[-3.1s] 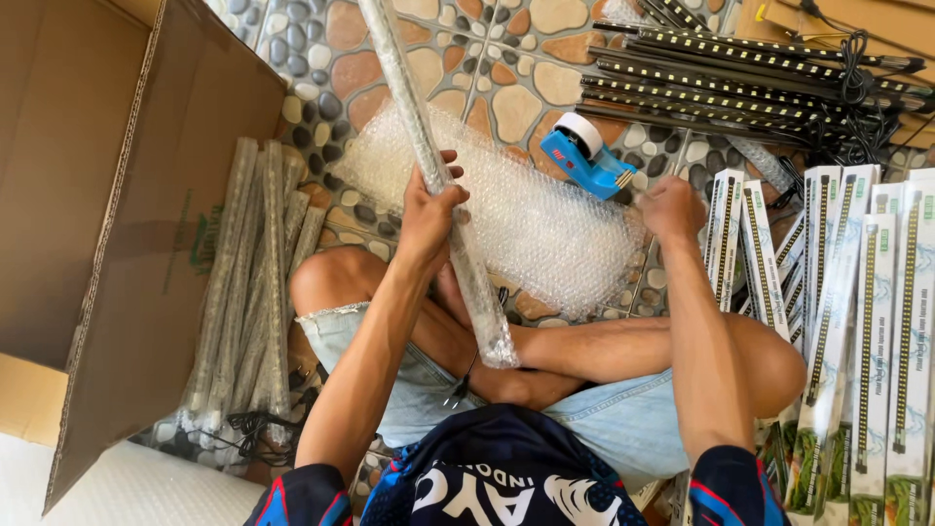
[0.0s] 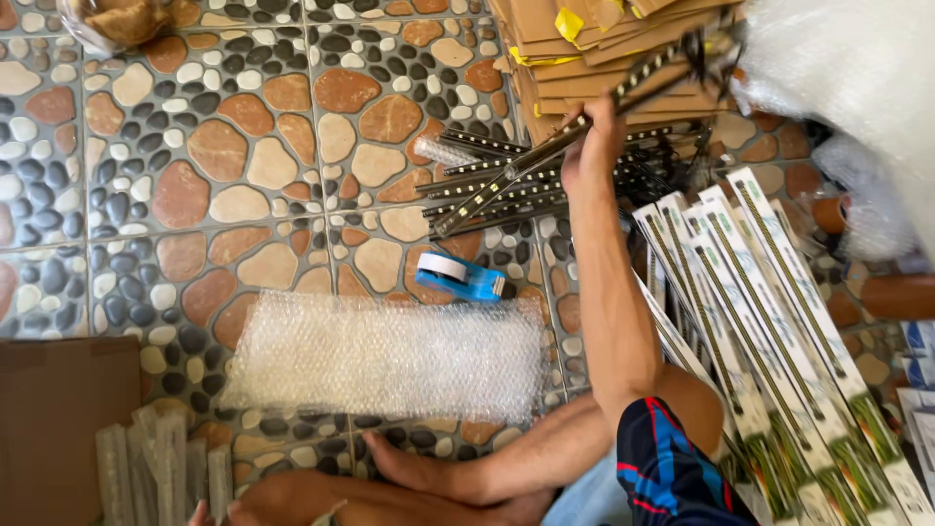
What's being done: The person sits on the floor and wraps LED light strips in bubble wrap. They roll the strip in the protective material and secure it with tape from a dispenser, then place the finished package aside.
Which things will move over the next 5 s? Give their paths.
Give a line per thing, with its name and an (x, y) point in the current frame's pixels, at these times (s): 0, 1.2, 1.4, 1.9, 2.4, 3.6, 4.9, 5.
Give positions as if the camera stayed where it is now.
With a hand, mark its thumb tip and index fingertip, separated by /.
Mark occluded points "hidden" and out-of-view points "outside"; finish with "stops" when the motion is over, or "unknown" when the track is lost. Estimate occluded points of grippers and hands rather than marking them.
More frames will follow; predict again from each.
black LED strip: (584, 124) outside (379, 445) (389, 368) (405, 371) (405, 373) (405, 356) (404, 351)
black LED strip: (573, 146) outside stops
left hand: (220, 518)/(216, 494) outside (178, 516)/(177, 502) (244, 383)/(250, 378) (413, 384)/(409, 366) (419, 365)/(412, 363) (429, 336)/(403, 342) (431, 330)/(407, 337)
right hand: (587, 106)/(599, 94) outside/(536, 510) (510, 422)/(507, 398) (483, 372)/(481, 355) (484, 373)/(479, 361) (486, 363)/(485, 358) (493, 361)/(487, 351) (473, 369)/(470, 349)

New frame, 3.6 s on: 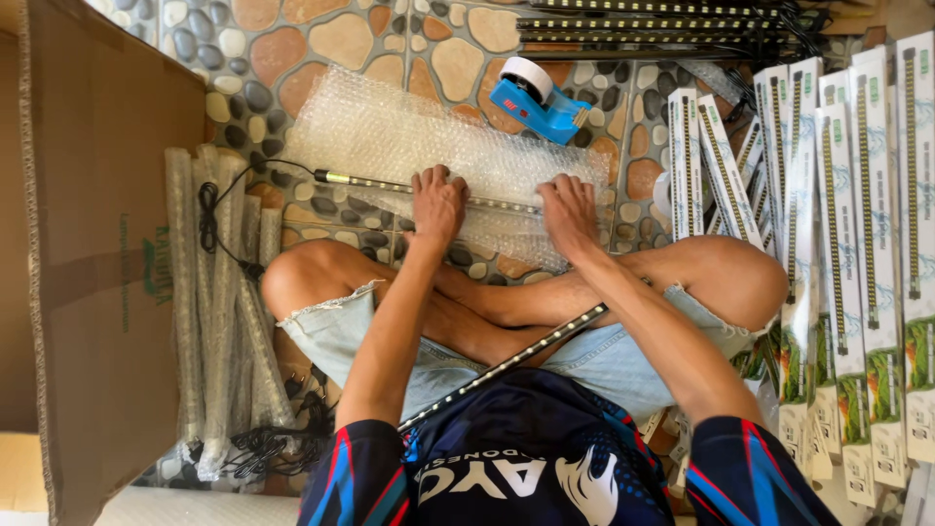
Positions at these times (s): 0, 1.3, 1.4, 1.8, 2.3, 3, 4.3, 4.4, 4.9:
black LED strip: (453, 196) (459, 173) (460, 164) (460, 153) (343, 268) (455, 269) (457, 247) (458, 252) (465, 241)
bubble wrap sheet: (446, 168) (448, 163) (451, 157) (456, 151) (342, 270) (453, 270) (455, 248) (456, 253) (464, 241)
left hand: (468, 193)/(461, 191) (486, 164)/(459, 163) (490, 158)/(465, 157) (487, 181)/(481, 160) (399, 256)/(399, 244) (471, 283)/(466, 284) (481, 248)/(469, 261) (479, 243)/(467, 256) (487, 222)/(477, 234)
right hand: (538, 205)/(538, 200) (545, 204)/(543, 193) (524, 206)/(526, 184) (515, 179)/(521, 163) (510, 227)/(507, 212) (567, 112)/(566, 103) (553, 135)/(573, 99) (548, 135)/(567, 106) (563, 125)/(571, 119)

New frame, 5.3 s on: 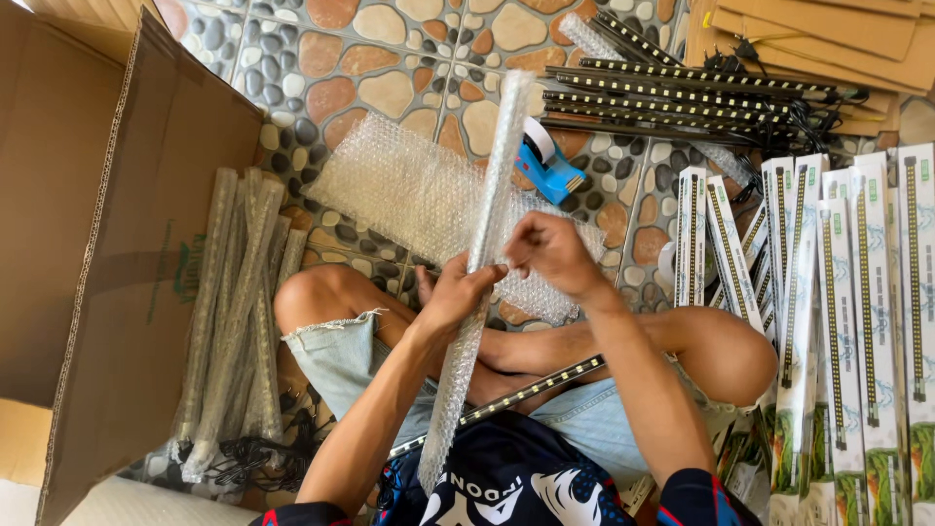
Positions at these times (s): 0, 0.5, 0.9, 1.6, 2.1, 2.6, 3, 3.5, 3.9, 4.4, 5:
black LED strip: (476, 278) (496, 278) (456, 261) (411, 241) (399, 276) (209, 332) (214, 333) (216, 338) hidden hidden hidden
black LED strip: (489, 409) (489, 409) (489, 409) (489, 409) (489, 409) (489, 409) (489, 409) (542, 366) (492, 266) (486, 251) (488, 257)
bubble wrap sheet: (476, 278) (496, 278) (456, 261) (411, 241) (399, 276) (209, 332) (214, 333) (216, 338) hidden hidden hidden
bubble wrap sheet: (453, 215) (453, 215) (453, 215) (453, 215) (453, 215) (469, 226) (490, 232) stops
left hand: (501, 269)/(491, 275) (510, 318)/(497, 326) (491, 239)/(474, 240) (441, 199)/(421, 197) (418, 284)/(432, 281) (244, 299)/(209, 306) (228, 317)/(205, 303) (353, 439)/(367, 412) (324, 234)/(320, 232) (324, 221)/(326, 229) (331, 213)/(333, 224)
right hand: (500, 241)/(513, 238) (560, 184)/(567, 167) (571, 183)/(576, 178) (487, 301)/(481, 288) (391, 421)/(395, 394) (530, 286)/(527, 260) (524, 309)/(536, 277) (572, 368)/(579, 345) (539, 284)/(544, 268) (526, 270)/(531, 259) (529, 276)/(534, 265)

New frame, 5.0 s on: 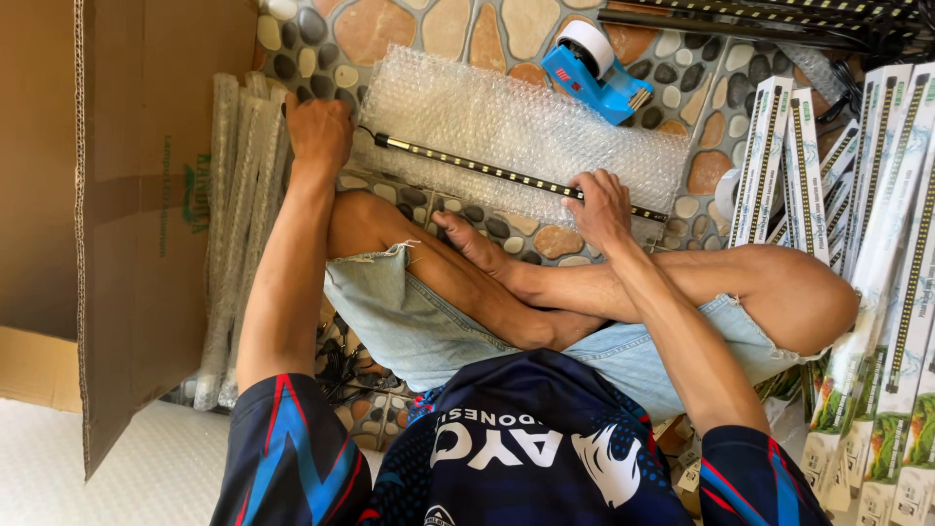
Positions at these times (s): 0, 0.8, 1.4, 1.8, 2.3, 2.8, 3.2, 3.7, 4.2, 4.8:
black LED strip: (520, 178) (525, 182) (534, 178) (527, 184) (551, 143) (543, 137) (467, 257) (535, 234) (530, 230) (555, 248)
bubble wrap sheet: (519, 143) (513, 139) (524, 141) (520, 151) (530, 140) (504, 157) (418, 251) (493, 248) (494, 241) (514, 253)
left hand: (341, 121)/(345, 134) (507, 213)/(520, 174) (526, 165)/(517, 156) (539, 179)/(515, 176) (558, 169)/(541, 158) (522, 166)/(519, 158) (465, 255)/(440, 238) (529, 249)/(517, 257) (524, 234)/(503, 244) (540, 252)/(538, 254)
right hand: (566, 201)/(573, 188) (568, 222)/(574, 206) (577, 190)/(590, 176) (575, 210)/(588, 198) (556, 200)/(577, 155) (548, 184)/(568, 160) (582, 135)/(597, 143) (612, 121)/(630, 100) (636, 127)/(643, 126) (579, 134)/(589, 114)

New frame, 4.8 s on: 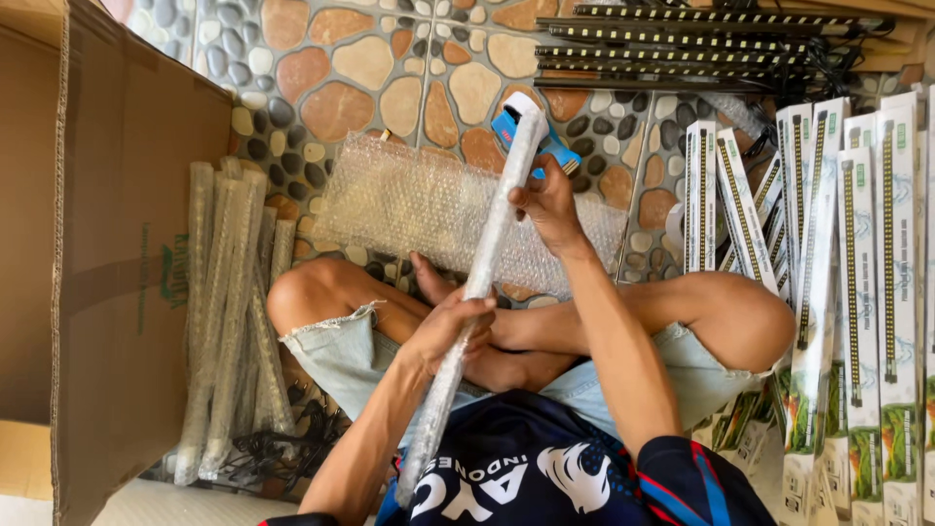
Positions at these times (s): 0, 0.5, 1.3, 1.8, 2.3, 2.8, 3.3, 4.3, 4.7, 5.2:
black LED strip: (475, 300) (459, 250) (478, 224) (513, 238) (457, 199) (431, 184) (406, 208) (209, 312) (211, 309) (210, 329)
black LED strip: hidden hidden hidden hidden hidden hidden hidden hidden (667, 89) (571, 79)
bubble wrap sheet: (475, 300) (459, 250) (478, 224) (513, 238) (457, 199) (431, 184) (406, 208) (209, 312) (211, 309) (210, 329)
bubble wrap sheet: (467, 216) (467, 216) (467, 216) (467, 216) (467, 216) (467, 216) (467, 216) (479, 215) (501, 219) (501, 219)
blue tape dispenser: (535, 140) (528, 140) (534, 147) (534, 147) (530, 147) (438, 59) stops
left hand: (491, 297)/(490, 299) (484, 251)/(474, 258) (506, 235)/(492, 243) (518, 279)/(514, 287) (473, 189)/(471, 161) (447, 171)/(440, 147) (421, 206)/(413, 176) (242, 350)/(196, 338) (245, 338)/(191, 342) (287, 231)/(252, 219)
right hand: (512, 188)/(524, 168) (559, 159)/(565, 150) (560, 189)/(566, 192) (511, 206)/(517, 191) (568, 163)/(569, 151) (579, 190)/(585, 191) (441, 325)/(432, 284) (499, 243)/(513, 194) (642, 89)/(635, 100) (570, 79)/(578, 78)

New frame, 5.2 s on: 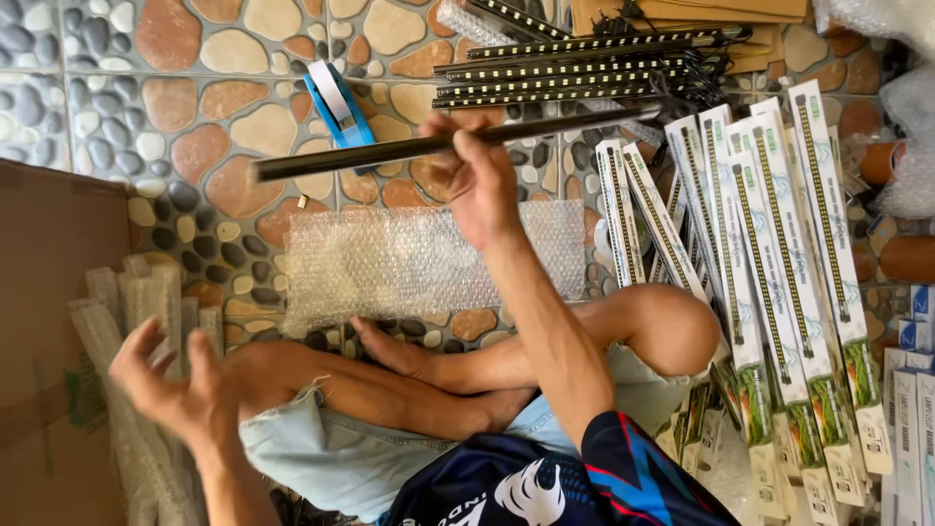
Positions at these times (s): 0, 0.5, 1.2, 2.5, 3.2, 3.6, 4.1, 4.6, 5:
black LED strip: (460, 140) (631, 184) (871, 282) outside (711, 223) (639, 283) (453, 314) (449, 276) (419, 262)
black LED strip: hidden hidden (524, 98) hidden (229, 414) (370, 502) (392, 486) stops
left hand: (195, 329)/(152, 324) (275, 327)/(253, 312) (382, 303)/(376, 285) unknown
right hand: (462, 136)/(469, 135) (602, 185)/(623, 168) (791, 304)/(810, 321) (831, 406)/(839, 399) (715, 379)/(710, 384) (711, 406)/(740, 371) (518, 321)/(523, 293) (486, 282)/(486, 266) (457, 269)/(458, 253)

